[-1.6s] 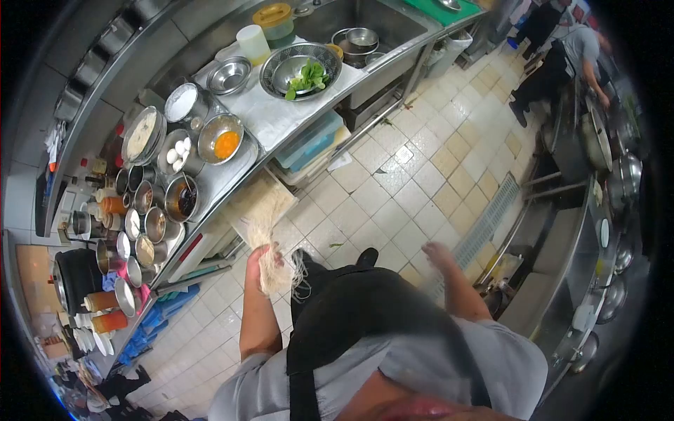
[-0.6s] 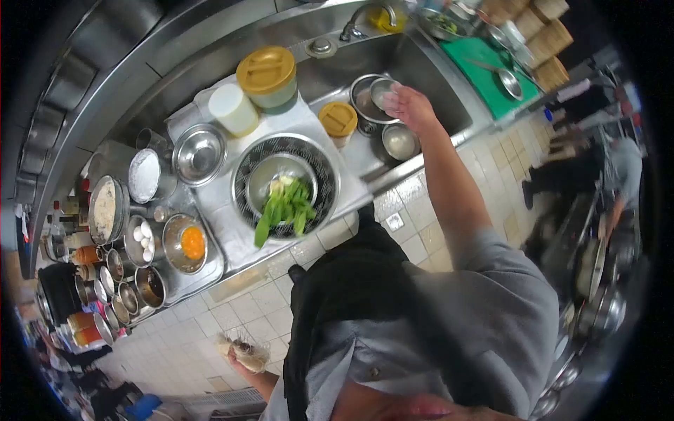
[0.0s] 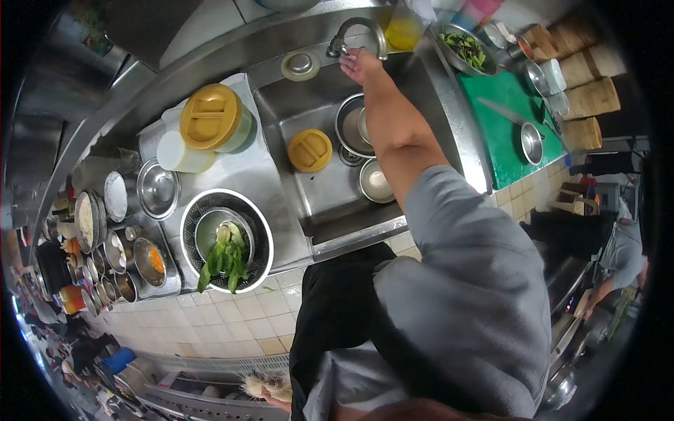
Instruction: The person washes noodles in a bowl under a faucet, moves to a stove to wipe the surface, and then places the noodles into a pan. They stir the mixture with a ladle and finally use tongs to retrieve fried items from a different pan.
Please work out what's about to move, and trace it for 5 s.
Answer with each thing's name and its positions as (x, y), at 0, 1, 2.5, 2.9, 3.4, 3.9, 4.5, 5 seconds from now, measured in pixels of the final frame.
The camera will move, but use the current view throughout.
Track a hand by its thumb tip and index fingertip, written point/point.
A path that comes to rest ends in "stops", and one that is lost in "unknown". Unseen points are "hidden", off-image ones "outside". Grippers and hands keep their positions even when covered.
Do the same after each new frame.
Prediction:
bundle of thin pale noodles: (268, 388) (345, 388) (396, 393) (404, 412) (426, 413) outside outside outside
small steel bowl: (369, 125) (378, 127) (387, 106) (294, 327) outside outside stops
left hand: (274, 389)/(259, 384) (360, 385)/(339, 395) (393, 394)/(391, 390) (403, 414)/(401, 411) (423, 416)/(420, 413) outside outside outside
right hand: (350, 45)/(346, 48) (381, 147)/(383, 144) (362, 85)/(361, 79) (251, 329)/(260, 316) outside outside outside outside

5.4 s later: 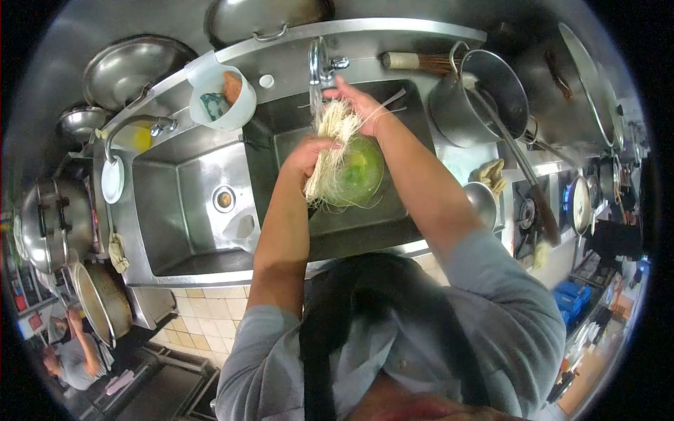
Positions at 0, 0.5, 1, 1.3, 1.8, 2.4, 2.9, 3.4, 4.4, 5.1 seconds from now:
bundle of thin pale noodles: (330, 147) (323, 137) (316, 116) (313, 100) (313, 106) (337, 132) (456, 180) (395, 204) (265, 215) (244, 231)
small steel bowl: (477, 206) (477, 206) (477, 206) (477, 206) (477, 206) (477, 206) (477, 206) (477, 206) (477, 206) (311, 128)
left hand: (340, 141)/(343, 138) (309, 102)/(328, 108) (303, 100)/(310, 99) (309, 96)/(304, 88) (310, 98)/(306, 91) (344, 118)/(347, 129) (476, 190)/(467, 176) (384, 188)/(397, 178) (241, 209)/(255, 195) (219, 225)/(225, 209)
right hand: (336, 81)/(322, 99) (333, 108)/(332, 103) (325, 108)/(331, 103) (330, 93)/(328, 94) (339, 95)/(320, 97) (357, 123)/(357, 120) (475, 178)/(467, 174) (449, 205)/(447, 188) (457, 198)/(462, 212) (293, 114)/(301, 101)

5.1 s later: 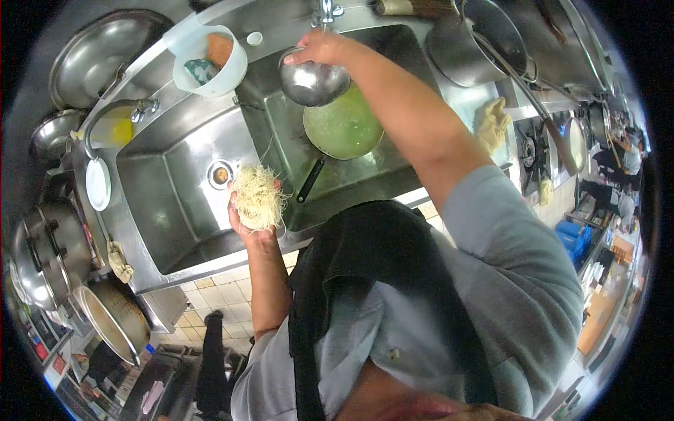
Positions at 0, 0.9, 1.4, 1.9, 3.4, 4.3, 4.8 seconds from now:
bundle of thin pale noodles: (258, 197) (254, 140) (305, 80) (345, 72) (324, 69) (320, 67) (325, 73)
small steel bowl: (314, 77) (333, 82) (339, 84) (344, 71) (336, 66) (329, 60) (326, 67)
left hand: (229, 195)/(232, 177) (220, 137)/(230, 115) (305, 68)/(294, 55) (356, 43)/(350, 33) (299, 60)/(326, 66) (293, 57)/(322, 63) (292, 62)/(317, 65)
right hand: (294, 64)/(299, 51) (363, 112)/(357, 110) (363, 116)/(356, 116) (369, 100)/(363, 99) (329, 67)/(317, 61) (315, 65)/(314, 41) (307, 51)/(309, 44)

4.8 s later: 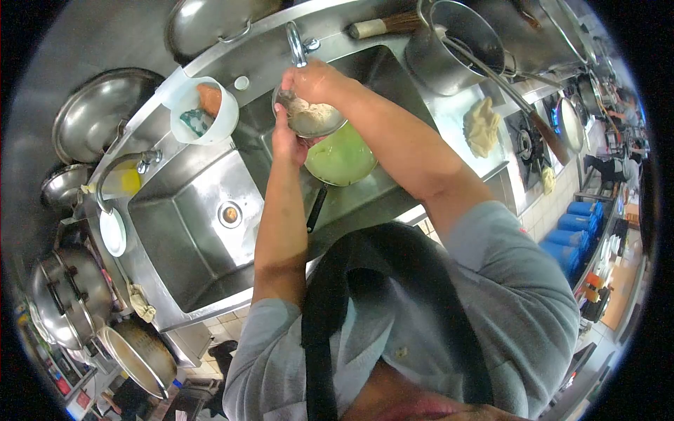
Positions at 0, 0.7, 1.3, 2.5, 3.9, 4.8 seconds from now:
bundle of thin pale noodles: (311, 111) (310, 108) (340, 86) (333, 111) (380, 156) (479, 168)
small steel bowl: (311, 104) (308, 110) (334, 87) (331, 110) (375, 156) (474, 166)
left hand: (277, 105)/(303, 103) (272, 109)/(297, 108) (337, 77)/(329, 64) (304, 113)/(313, 112) (351, 162)/(351, 152) (498, 148)/(482, 141)
right hand: (290, 92)/(291, 85) (340, 81)/(346, 73) (361, 101)/(364, 94) (364, 104)/(361, 104) (476, 172)/(475, 167) (539, 265)/(537, 262)

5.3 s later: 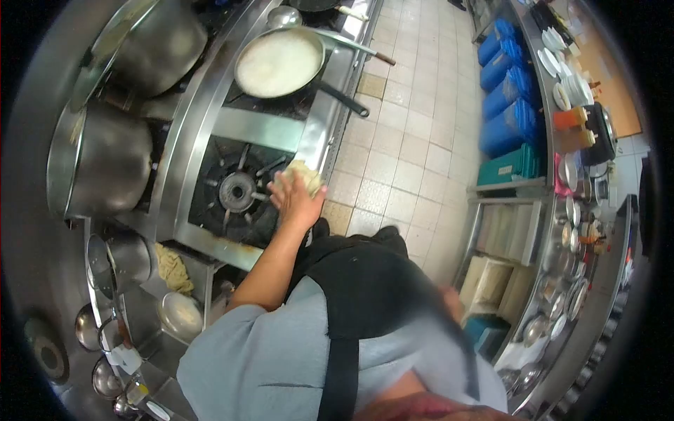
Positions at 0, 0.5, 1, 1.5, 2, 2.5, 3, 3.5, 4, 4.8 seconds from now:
crumpled pale yellow cloth: (303, 177) (310, 150) (349, 72) (298, 163) (282, 169) stops
left hand: (323, 191)/(296, 173) (341, 149)/(307, 145) (358, 75)/(353, 62) (317, 134)/(298, 142) (350, 94)/(339, 104) (338, 98)/(334, 107) (339, 98)/(336, 105) (340, 97)/(337, 103) (347, 90)/(340, 101) (412, 238)/(411, 246)
right hand: (439, 286)/(439, 286) (484, 233)/(482, 235) (481, 117)/(478, 117) (473, 83)/(473, 86) (457, 68)/(455, 70) (472, 91)/(471, 93) (463, 79)/(462, 81) (457, 82)/(455, 84) (470, 88)/(469, 91) (405, 62)/(391, 61)

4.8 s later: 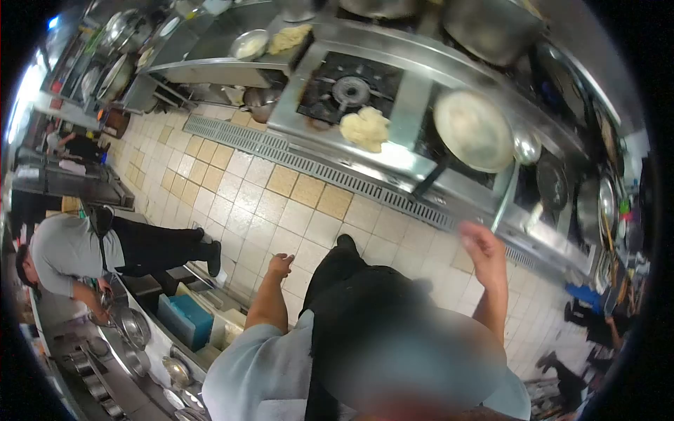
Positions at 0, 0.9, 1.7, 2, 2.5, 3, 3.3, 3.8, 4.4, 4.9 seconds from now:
bundle of thin pale noodles: (251, 46) (243, 45) (256, 50) (261, 56) (257, 48) (264, 54) (262, 51) (265, 55) (260, 55) (257, 50)
left hand: (294, 257)/(287, 256) (257, 268)/(261, 270) (169, 164)/(172, 168) (189, 120)/(192, 123) (184, 99)/(186, 102) (191, 90)/(194, 93) (193, 65)/(201, 66) (228, 34)/(238, 34) (242, 37)/(250, 37) (244, 37)/(253, 36)
right hand: (464, 241)/(466, 226) (233, 41)/(245, 33) (245, 42)/(246, 36) (249, 49)/(250, 44) (238, 43)/(250, 31) (248, 49)/(251, 46) (252, 44)/(260, 39) (245, 51)/(253, 48) (248, 48)/(254, 49) (243, 43)/(255, 37)

